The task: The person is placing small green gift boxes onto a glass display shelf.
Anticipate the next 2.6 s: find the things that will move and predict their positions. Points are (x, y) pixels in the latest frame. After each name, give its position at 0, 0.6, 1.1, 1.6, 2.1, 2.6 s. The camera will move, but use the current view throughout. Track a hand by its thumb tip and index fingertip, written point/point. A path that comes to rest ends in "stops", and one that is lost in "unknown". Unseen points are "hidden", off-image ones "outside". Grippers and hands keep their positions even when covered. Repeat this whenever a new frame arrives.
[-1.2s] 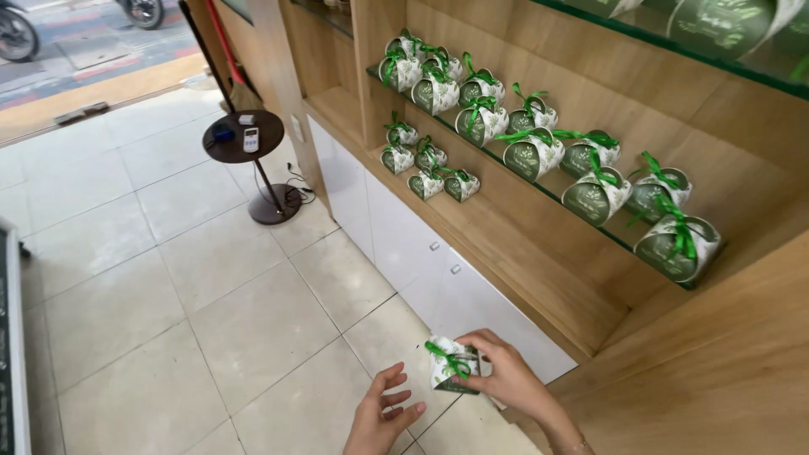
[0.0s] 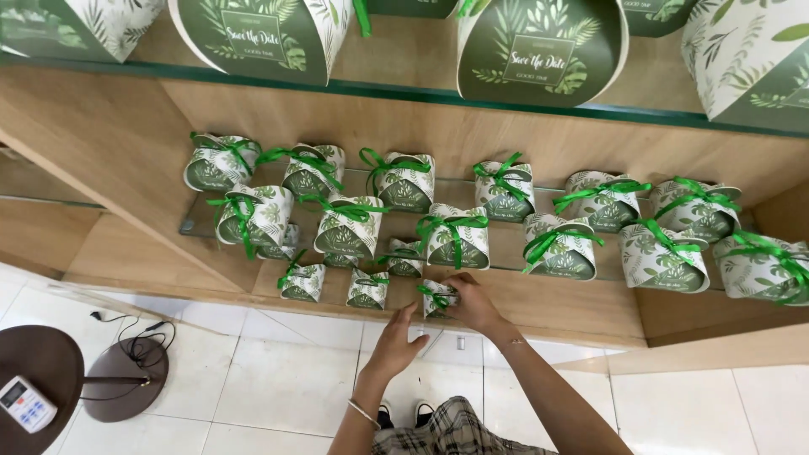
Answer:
left hand: (428, 335)/(414, 300) (422, 328)/(415, 292) (427, 307)/(423, 282) (432, 305)/(427, 280) (421, 364)/(412, 331) (448, 394)/(453, 376)
right hand: (446, 310)/(442, 284) (438, 314)/(435, 288) (437, 317)/(434, 290) (443, 317)/(440, 290) (434, 306)/(432, 280) (506, 383)/(525, 356)

